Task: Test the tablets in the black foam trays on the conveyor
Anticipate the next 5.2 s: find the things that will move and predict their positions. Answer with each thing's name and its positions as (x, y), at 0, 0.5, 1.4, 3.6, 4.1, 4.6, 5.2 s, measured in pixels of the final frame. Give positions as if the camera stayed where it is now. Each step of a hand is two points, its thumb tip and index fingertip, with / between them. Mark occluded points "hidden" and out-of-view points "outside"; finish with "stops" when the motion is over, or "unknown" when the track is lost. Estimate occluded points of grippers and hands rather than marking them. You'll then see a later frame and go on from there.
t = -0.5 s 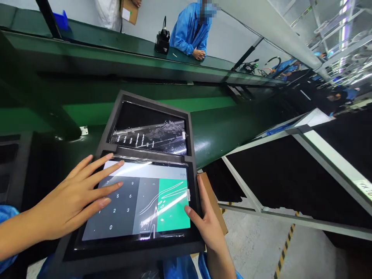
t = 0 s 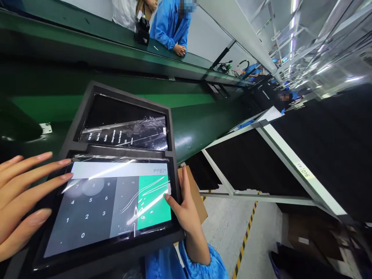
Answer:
black foam tray with two tablets: (119, 153) (127, 154) (127, 154) (128, 149) (158, 110) (173, 89) (175, 89)
black foam tray with two tablets: outside outside outside hidden (125, 155) (124, 154) (124, 152)
right hand: (166, 194)/(185, 168) (191, 188)/(203, 172) outside/(66, 235) (182, 173)/(172, 166) unknown

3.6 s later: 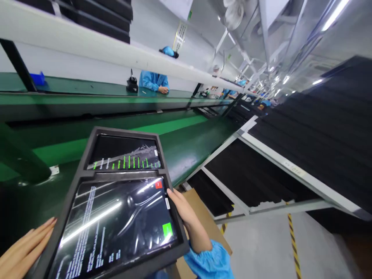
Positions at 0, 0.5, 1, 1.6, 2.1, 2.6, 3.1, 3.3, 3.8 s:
black foam tray with two tablets: (122, 174) (147, 138) (159, 119) stops
black foam tray with two tablets: hidden (117, 178) (117, 177) (117, 177) (117, 184) (118, 181) (104, 182) stops

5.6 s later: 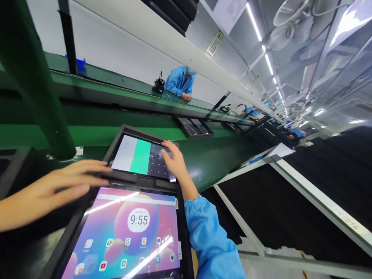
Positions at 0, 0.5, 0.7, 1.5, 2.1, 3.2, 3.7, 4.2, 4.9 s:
black foam tray with two tablets: (139, 182) (131, 177) (131, 178) (137, 181) (129, 178) (137, 183) (134, 183) (138, 182) (137, 178)
right hand: (162, 150)/(161, 143) (141, 139)/(147, 131) (142, 139)/(148, 131) (158, 142)/(164, 130) (171, 186)/(176, 170) (171, 240)/(187, 202) (171, 236)/(186, 201) (175, 229)/(189, 199) (151, 238)/(147, 221)

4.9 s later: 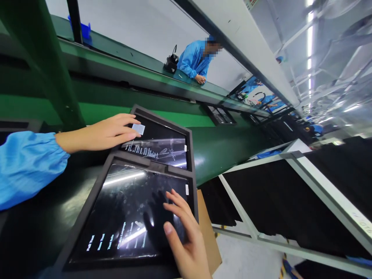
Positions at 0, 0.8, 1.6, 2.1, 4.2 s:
black foam tray with one tablet: (17, 129) (17, 129) (17, 129) (17, 129) (163, 165)
left hand: (134, 135)/(140, 134) (136, 150)/(139, 155) (134, 135)/(135, 142) (133, 135)/(137, 140) (139, 139)/(144, 133)
right hand: (167, 223)/(163, 207) (119, 252)/(114, 246) (120, 252)/(114, 241) (126, 268)/(131, 233) (203, 125)/(196, 127)

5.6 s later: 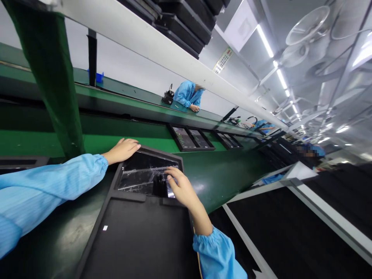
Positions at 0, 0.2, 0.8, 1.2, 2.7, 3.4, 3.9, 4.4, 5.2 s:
left hand: (140, 151)/(139, 145) (140, 151)/(139, 147) (141, 150)/(138, 148) (136, 174)/(139, 147) (132, 163)/(135, 164) (133, 161)/(135, 161) (135, 169)/(141, 164) (134, 152)/(134, 150) (132, 158)/(132, 151)
right hand: (168, 178)/(161, 175) (170, 188)/(159, 185) (166, 166)/(164, 164) (177, 163)/(181, 159) (176, 179)/(183, 167) (175, 183)/(183, 168) (176, 182)/(181, 168) (175, 184)/(181, 168) (180, 194)/(181, 182)

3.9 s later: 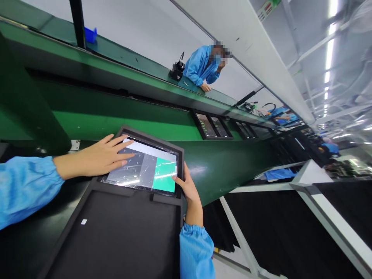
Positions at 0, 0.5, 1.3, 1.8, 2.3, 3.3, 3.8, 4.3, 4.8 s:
black foam tray with one tablet: (135, 197) (135, 196) (136, 196) (134, 197) (132, 196) (166, 177) (172, 145) (177, 121) (177, 121)
black foam tray with loose tablets: outside outside outside outside outside outside (140, 194) (139, 194) (128, 207)
black tablet in plastic film: hidden hidden hidden hidden hidden hidden (144, 168) (146, 169) (135, 182)
left hand: (126, 160)/(135, 153) (124, 142)/(127, 137) (122, 147)/(126, 137) (116, 154)/(127, 149) (117, 150)/(126, 144) (121, 142)/(123, 124) (122, 140)/(122, 127) (138, 142)/(136, 128) (125, 150)/(125, 142)
right hand: (173, 176)/(182, 159) (172, 178)/(182, 159) (175, 194)/(179, 179) (120, 223)/(117, 204) (120, 210)/(118, 193) (206, 188)/(202, 194) unknown

